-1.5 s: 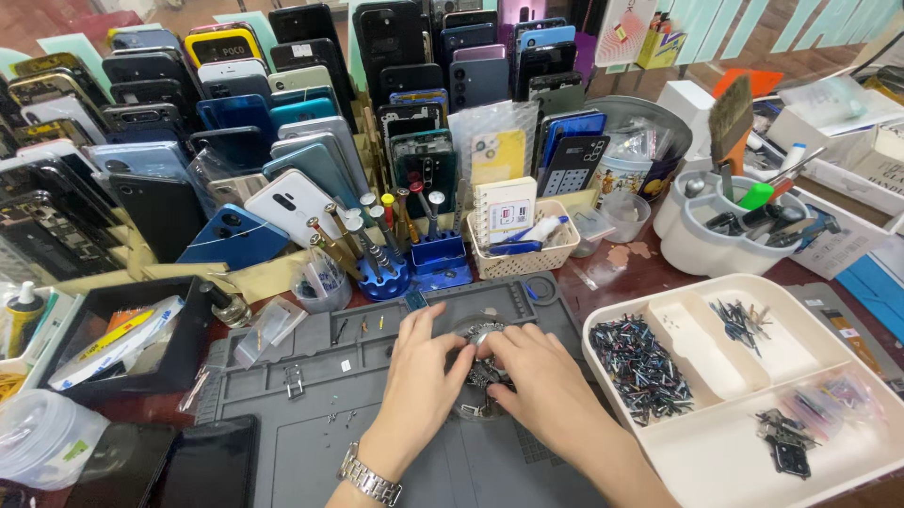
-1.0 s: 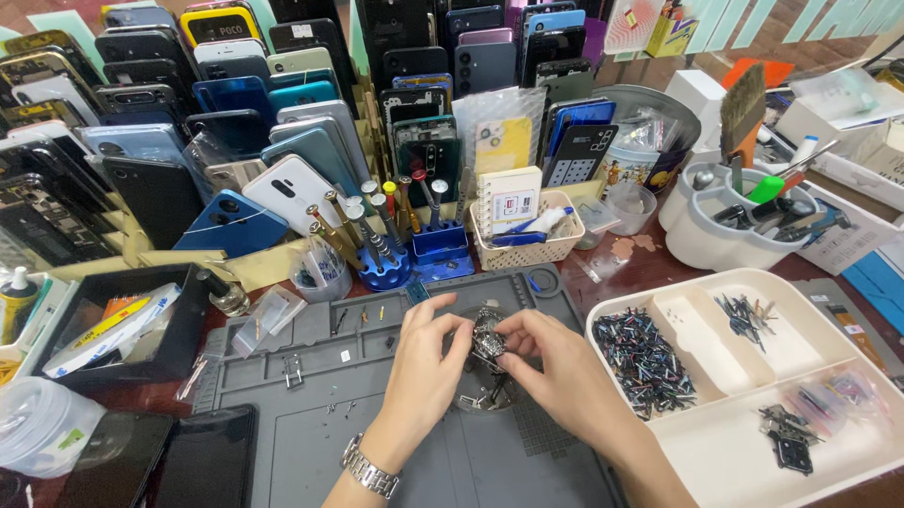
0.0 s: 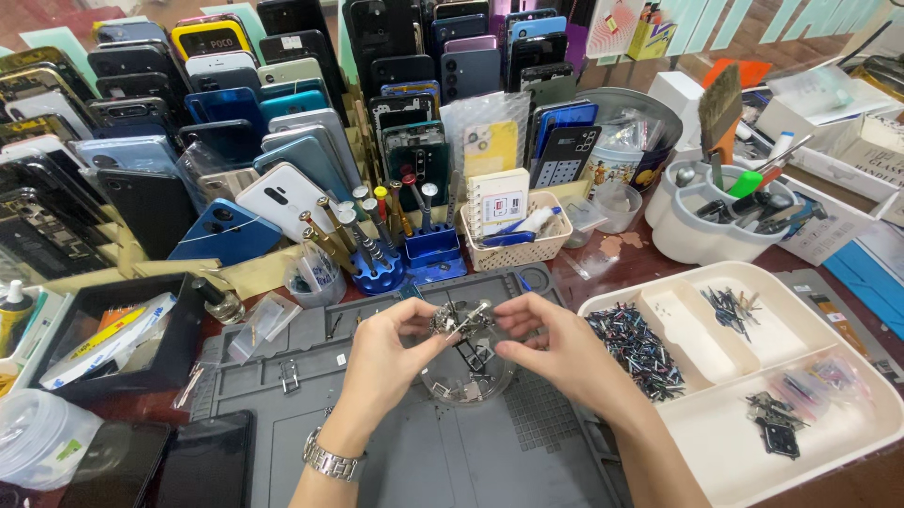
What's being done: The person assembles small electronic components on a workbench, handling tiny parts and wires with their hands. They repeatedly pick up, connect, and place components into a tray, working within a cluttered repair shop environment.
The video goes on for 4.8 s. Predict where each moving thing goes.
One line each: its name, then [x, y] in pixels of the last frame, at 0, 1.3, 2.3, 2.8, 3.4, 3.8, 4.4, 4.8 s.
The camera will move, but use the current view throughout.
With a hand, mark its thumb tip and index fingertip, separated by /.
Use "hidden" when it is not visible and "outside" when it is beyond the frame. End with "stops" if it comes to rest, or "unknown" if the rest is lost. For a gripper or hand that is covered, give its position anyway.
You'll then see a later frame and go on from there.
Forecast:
round magnet covered in small metal parts: [459, 322] [437, 305] [437, 309] [439, 310] [437, 312] [435, 314] [473, 354] [475, 372]
black rectangular SIM tray frame: [480, 357] [480, 357] [480, 357] [480, 357] [476, 383] [474, 384] [504, 344] [498, 347]
left hand: [453, 339]/[441, 323] [425, 306]/[428, 315] [444, 319]/[422, 314] [445, 321]/[423, 314] [444, 323]/[422, 313] [442, 325]/[422, 318] [456, 366]/[462, 344] [461, 387]/[466, 354]
right hand: [497, 348]/[496, 316] [481, 327]/[472, 325] [498, 358]/[475, 339] [499, 368]/[484, 355] [502, 386]/[493, 361] [500, 382]/[492, 366] [507, 349]/[519, 342] [499, 355]/[507, 342]

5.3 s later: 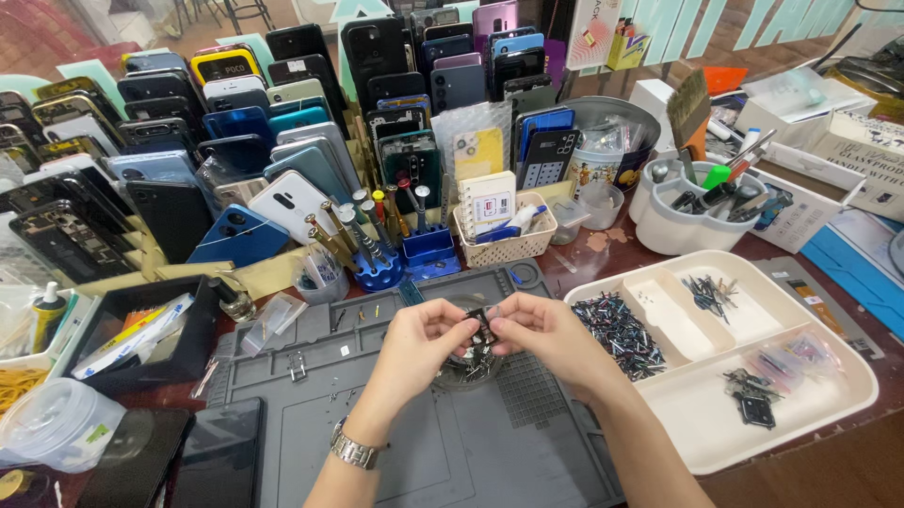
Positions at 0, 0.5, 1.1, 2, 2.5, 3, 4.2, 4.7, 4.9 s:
round magnet covered in small metal parts: [468, 360] [468, 360] [468, 360] [468, 360] [468, 360] [471, 346] [466, 343] [449, 321] [445, 318]
black rectangular SIM tray frame: [480, 326] [476, 322] [549, 324] [697, 403] stops
left hand: [475, 324]/[471, 329] [462, 318]/[466, 320] [541, 324]/[546, 321] [678, 381]/[676, 371] [495, 311]/[496, 303] [481, 377]/[482, 332] [476, 361]/[463, 331] [462, 326]/[457, 310] [459, 321]/[456, 305]
right hand: [497, 323]/[490, 324] [485, 326]/[480, 308] [560, 330]/[551, 322] [709, 359]/[701, 345] [550, 333]/[548, 319] [499, 357]/[503, 346] [486, 311]/[493, 315] [483, 309]/[477, 294] [469, 301]/[468, 301]

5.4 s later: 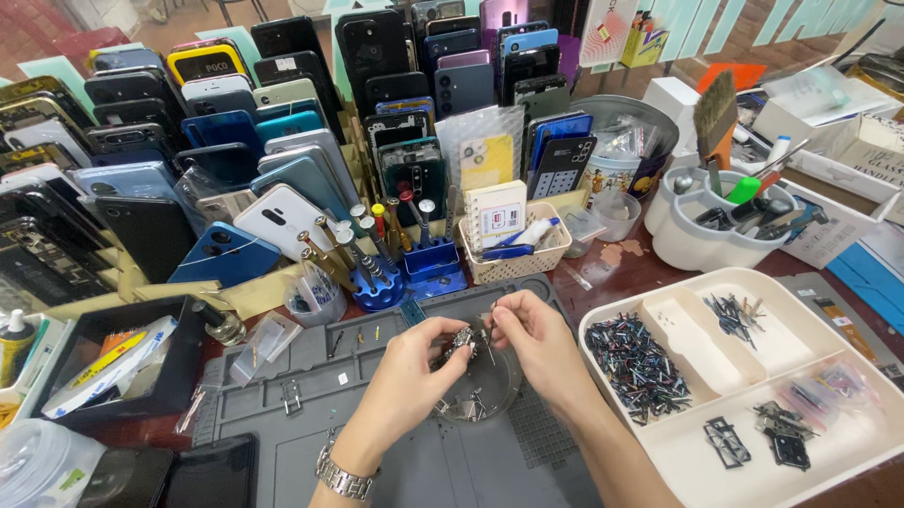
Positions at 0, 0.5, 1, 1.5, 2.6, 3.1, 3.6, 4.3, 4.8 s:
round magnet covered in small metal parts: [456, 344] [482, 376] stops
thin dark metal strip: [489, 340] [513, 321] [554, 361] [732, 386] [804, 400] hidden hidden hidden hidden
left hand: [471, 348]/[467, 328] [492, 396]/[492, 362] [550, 376]/[544, 378] [716, 419]/[714, 395] [785, 417]/[773, 412] [776, 419]/[753, 415] [737, 408]/[720, 402] [475, 351]/[458, 350] [492, 371]/[479, 348]
right hand: [499, 311]/[491, 315] [524, 313]/[514, 315] [570, 343]/[557, 340] [766, 374]/[745, 361] [830, 392]/[820, 382] [814, 413]/[809, 408] [819, 387]/[805, 372] [526, 361]/[521, 351] [519, 346]/[508, 339]

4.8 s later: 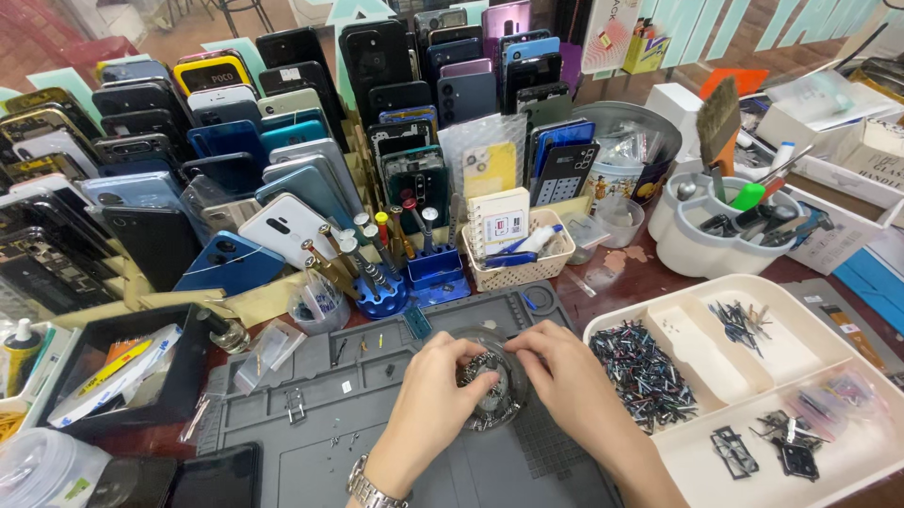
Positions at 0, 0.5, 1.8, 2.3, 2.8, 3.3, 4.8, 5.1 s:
round magnet covered in small metal parts: [482, 377] [475, 351] [470, 367] [456, 360] [461, 356] [475, 364] [467, 357] [471, 366]
left hand: [495, 377]/[481, 355] [469, 346]/[474, 322] [476, 364]/[471, 345] [466, 361]/[466, 342] [475, 357]/[470, 335] [467, 355]/[466, 331] [467, 361]/[448, 320] [472, 410]/[454, 325]
right hand: [521, 352]/[510, 345] [518, 337]/[500, 328] [513, 347]/[497, 351] [481, 357]/[477, 359] [487, 359]/[490, 350] [503, 348]/[505, 337] [485, 385]/[498, 348] [487, 389]/[491, 350]

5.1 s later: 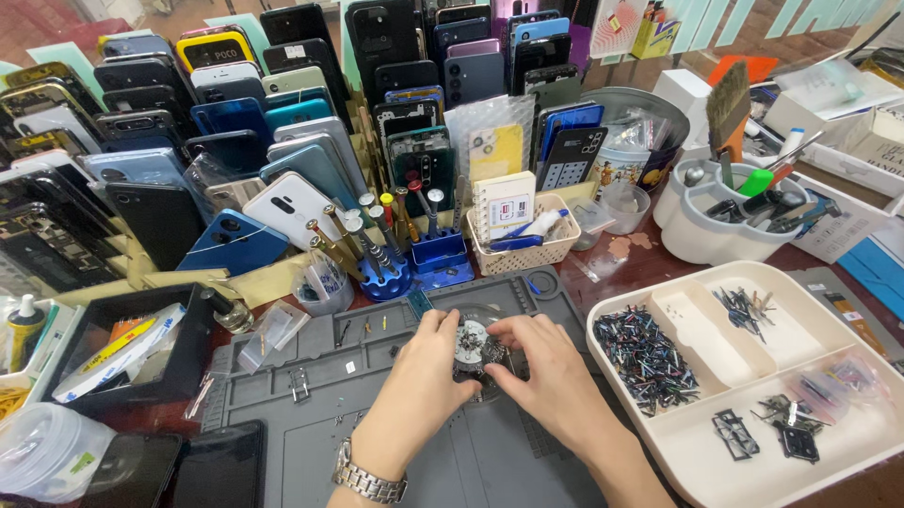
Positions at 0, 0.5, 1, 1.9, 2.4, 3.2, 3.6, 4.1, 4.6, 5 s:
tiny metal component: hidden hidden hidden [466, 369] [481, 345] [486, 329] [491, 334] [489, 328] [486, 335] [493, 326]
left hand: [475, 390]/[457, 307] [458, 385]/[466, 337] [460, 381]/[456, 359] [458, 377]/[456, 361] [485, 363]/[475, 339] [479, 334]/[489, 336] [481, 335]/[497, 341] [473, 327]/[488, 334] stops
right hand: [490, 370]/[494, 332] [493, 375]/[492, 347] [471, 389]/[472, 365] [475, 374]/[482, 366] [493, 339]/[493, 341] [491, 342]/[490, 324] [505, 325]/[494, 326] [511, 326]/[506, 319] [496, 334]/[489, 328] [513, 319]/[503, 320]

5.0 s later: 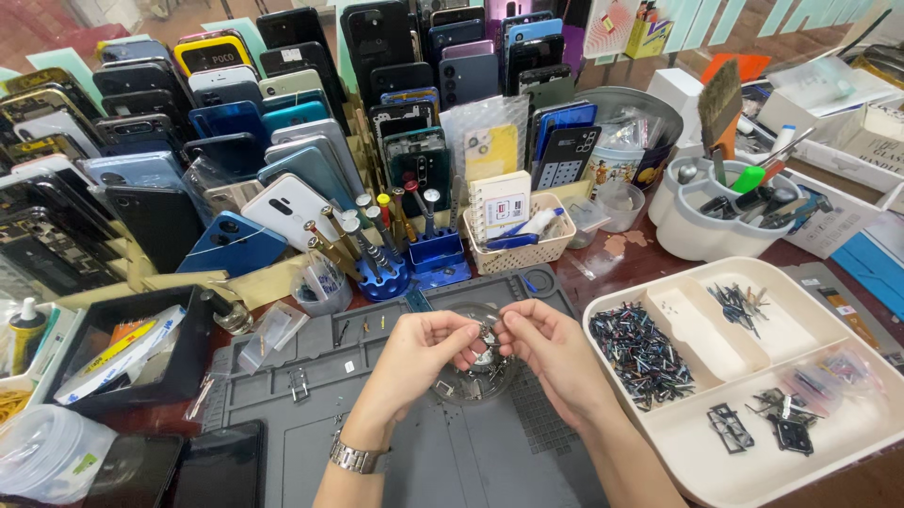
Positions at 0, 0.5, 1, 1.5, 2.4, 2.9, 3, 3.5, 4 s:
left hand: [475, 328]/[485, 334] [477, 330]/[475, 319] [473, 321]/[482, 321] [475, 321]/[483, 322] [477, 320]/[484, 312] stops
right hand: [510, 316]/[500, 317] [487, 321]/[484, 323] [495, 321]/[492, 315] [492, 318]/[484, 312] [499, 309]/[488, 312] [491, 313]/[483, 313] stops

